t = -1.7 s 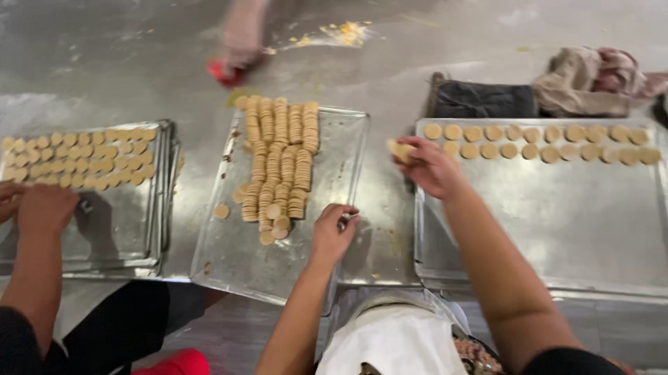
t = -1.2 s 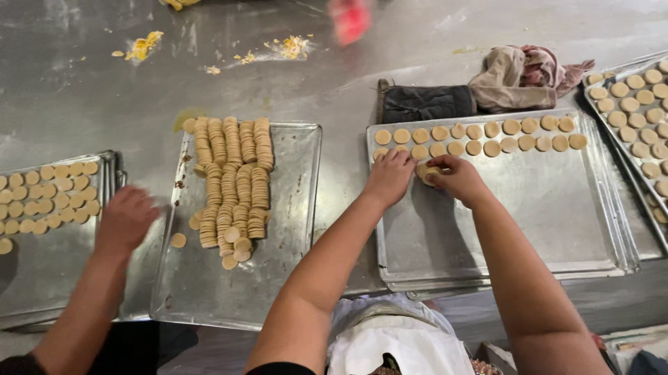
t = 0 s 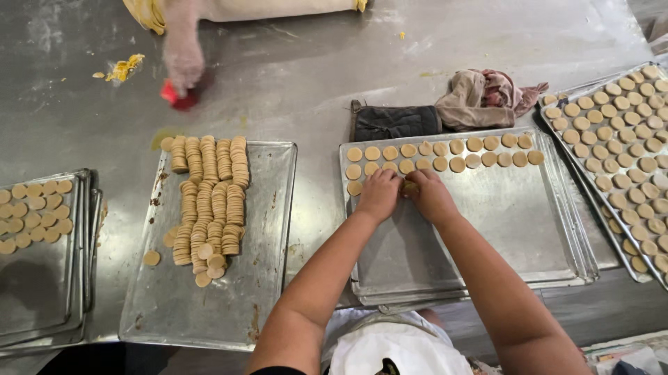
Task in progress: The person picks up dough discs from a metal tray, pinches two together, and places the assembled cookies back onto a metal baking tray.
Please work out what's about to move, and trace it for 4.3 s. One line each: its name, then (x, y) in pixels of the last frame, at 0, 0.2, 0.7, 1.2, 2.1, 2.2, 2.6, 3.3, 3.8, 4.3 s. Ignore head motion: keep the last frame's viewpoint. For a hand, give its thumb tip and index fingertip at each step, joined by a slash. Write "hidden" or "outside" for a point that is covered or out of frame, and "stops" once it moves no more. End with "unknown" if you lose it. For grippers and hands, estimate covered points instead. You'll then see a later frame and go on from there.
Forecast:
small stack of dough discs: (410, 186) (409, 189) (409, 187) (409, 188) (423, 182) (423, 181) (436, 181) (449, 178) (459, 182) (460, 173)
left hand: (398, 189)/(399, 184) (402, 191)/(402, 185) (399, 181)/(403, 175) (403, 180)/(402, 176) (397, 177)/(400, 174) (397, 178)/(400, 174) (423, 180)/(426, 172) (433, 187)/(437, 166) (433, 187)/(431, 180) (432, 190)/(432, 181)
right hand: (407, 192)/(408, 179) (408, 194)/(410, 182) (410, 189)/(414, 180) (414, 192)/(414, 187) (422, 184)/(435, 177) (424, 183)/(437, 175) (436, 182)/(446, 174) (448, 177)/(457, 174) (460, 180)/(466, 173) (462, 171)/(470, 166)

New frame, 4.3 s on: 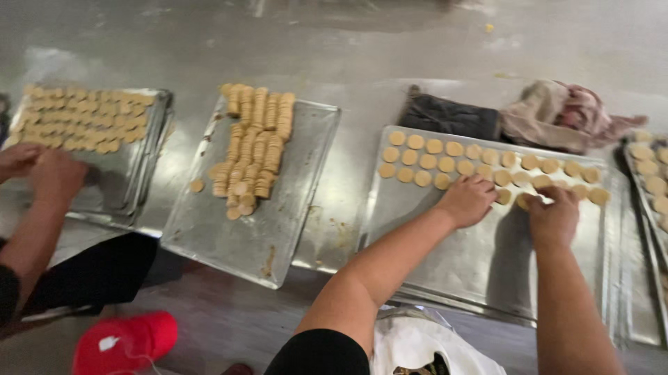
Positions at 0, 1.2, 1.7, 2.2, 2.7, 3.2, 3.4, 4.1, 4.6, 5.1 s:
small stack of dough discs: hidden (370, 205) (503, 240) (564, 241) (567, 231) (566, 241) (557, 245) (587, 210) (603, 210) (592, 207)
left hand: (487, 206)/(490, 198) (374, 219)/(364, 192) (488, 245)/(504, 225) (535, 234)/(539, 224) (548, 228)/(550, 217) (539, 230)/(539, 221) (535, 235)/(533, 223) (556, 195)/(563, 191) (531, 203)/(539, 194) (576, 207)/(581, 203)
right hand: (529, 199)/(540, 197) (394, 228)/(401, 207) (500, 244)/(504, 229) (545, 241)/(558, 227) (550, 227)/(547, 219) (549, 234)/(547, 228) (539, 241)/(538, 235) (577, 213)/(579, 209) (604, 208)/(593, 197) (595, 209)/(595, 199)

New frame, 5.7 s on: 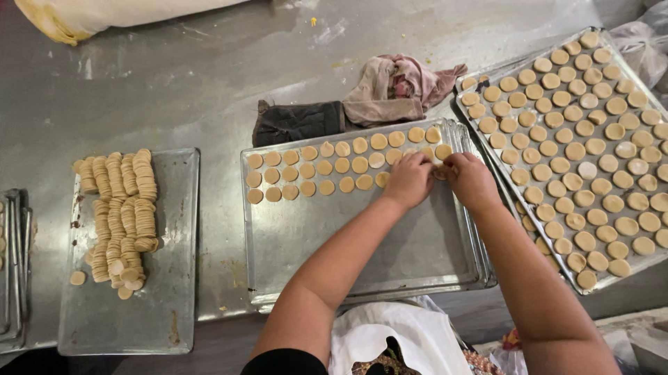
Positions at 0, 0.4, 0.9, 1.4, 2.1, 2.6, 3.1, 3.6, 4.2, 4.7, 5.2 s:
small stack of dough discs: (440, 171) (440, 175) (358, 217) (281, 218) (273, 218) (296, 215) (286, 213) (283, 211) (285, 217) (282, 229) (264, 224)
left hand: (431, 176)/(433, 168) (433, 178)/(435, 168) (325, 216)/(323, 209) (261, 216)/(259, 213) (264, 221)/(268, 211) (272, 226)/(271, 217) (281, 217)/(282, 205) (278, 216)/(280, 203) (287, 217)/(288, 206) (276, 223)/(279, 213) (257, 228)/(256, 221)
right hand: (442, 167)/(446, 162) (441, 175)/(449, 170) (352, 223)/(352, 216) (279, 225)/(280, 209) (275, 222)/(275, 214) (294, 218)/(300, 206) (289, 213)/(289, 207) (290, 215)/(290, 208) (288, 221)/(284, 216) (288, 234)/(287, 230) (290, 210)/(297, 207)

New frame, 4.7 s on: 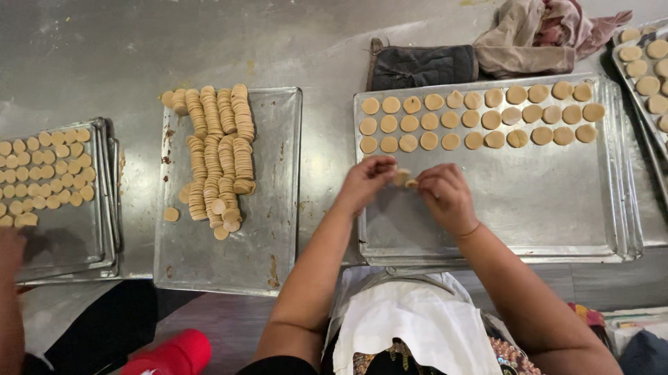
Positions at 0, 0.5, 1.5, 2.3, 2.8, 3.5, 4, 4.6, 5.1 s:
small stack of dough discs: (405, 180) (385, 172) (404, 180) (439, 158) hidden hidden hidden hidden hidden
small stack of dough discs: hidden hidden hidden hidden (238, 183) (235, 186) (387, 201) (478, 191) (484, 167)
left hand: (391, 174)/(392, 163) (377, 176)/(377, 168) (398, 181)/(395, 169) (416, 151)/(418, 146) (244, 188)/(242, 173) (238, 184)/(235, 174) (387, 222)/(385, 185) (443, 185)/(444, 179) (459, 154)/(468, 144)
right hand: (420, 185)/(423, 180) (410, 161)/(418, 158) (418, 181)/(416, 175) (448, 153)/(449, 147) (494, 172)/(506, 164) (398, 212)/(399, 192) (381, 205)/(381, 180) (468, 195)/(463, 183) (487, 164)/(477, 160)

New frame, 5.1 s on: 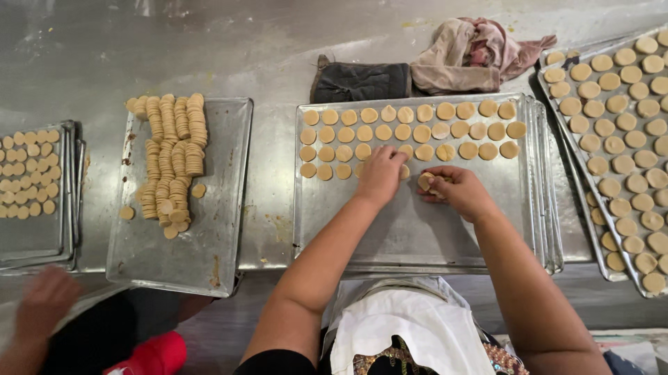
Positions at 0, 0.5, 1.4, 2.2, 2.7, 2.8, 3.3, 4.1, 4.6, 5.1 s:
small stack of dough discs: (429, 182) (439, 188) (469, 186) (503, 192) (517, 203) (523, 204) (525, 213) (515, 196) (484, 204) (464, 209)
round dough disc: hidden hidden hidden hidden hidden hidden hidden (497, 187) (481, 171) (481, 171)
left hand: (401, 170)/(409, 161) (421, 179)/(422, 171) (442, 178)/(446, 169) (477, 173)/(478, 167) (500, 185)/(505, 175) (501, 170)/(500, 164) (497, 172)/(499, 163) (496, 187)/(503, 176) (473, 201)/(475, 197) (456, 208)/(458, 203)
right hand: (430, 179)/(425, 175) (437, 175)/(435, 176) (469, 184)/(458, 174) (500, 191)/(491, 179) (515, 197)/(512, 162) (521, 189)/(521, 167) (523, 207)/(522, 194) (519, 194)/(516, 181) (502, 201)/(505, 194) (510, 164)/(516, 159)

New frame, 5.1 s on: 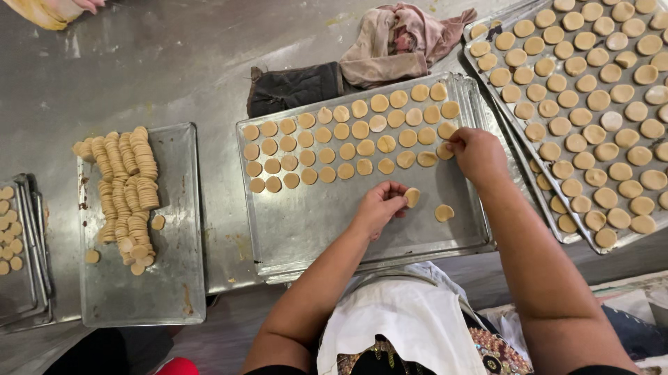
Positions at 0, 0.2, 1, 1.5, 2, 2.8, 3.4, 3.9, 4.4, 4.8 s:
small stack of dough discs: (411, 197) (403, 196) (315, 210) (285, 225) (276, 205) (281, 206) hidden hidden hidden hidden
small stack of dough discs: hidden hidden hidden (152, 195) (152, 195) (152, 195) (152, 190) (209, 199) (298, 229) (313, 224)
left hand: (404, 197)/(406, 191) (396, 197)/(398, 190) (310, 212)/(312, 203) (278, 229)/(281, 219) (256, 208)/(256, 202) (194, 204)/(193, 195) (157, 206)/(146, 187) (218, 208)/(196, 194) (285, 248)/(277, 222) (294, 225)/(295, 217)
right hand: (448, 146)/(454, 140) (446, 155)/(455, 148) (317, 224)/(315, 213) (287, 230)/(288, 223) (281, 203)/(282, 196) (281, 204)/(289, 196) (264, 237)/(266, 222) (257, 234)/(258, 212) (297, 228)/(296, 214) (305, 226)/(307, 211)

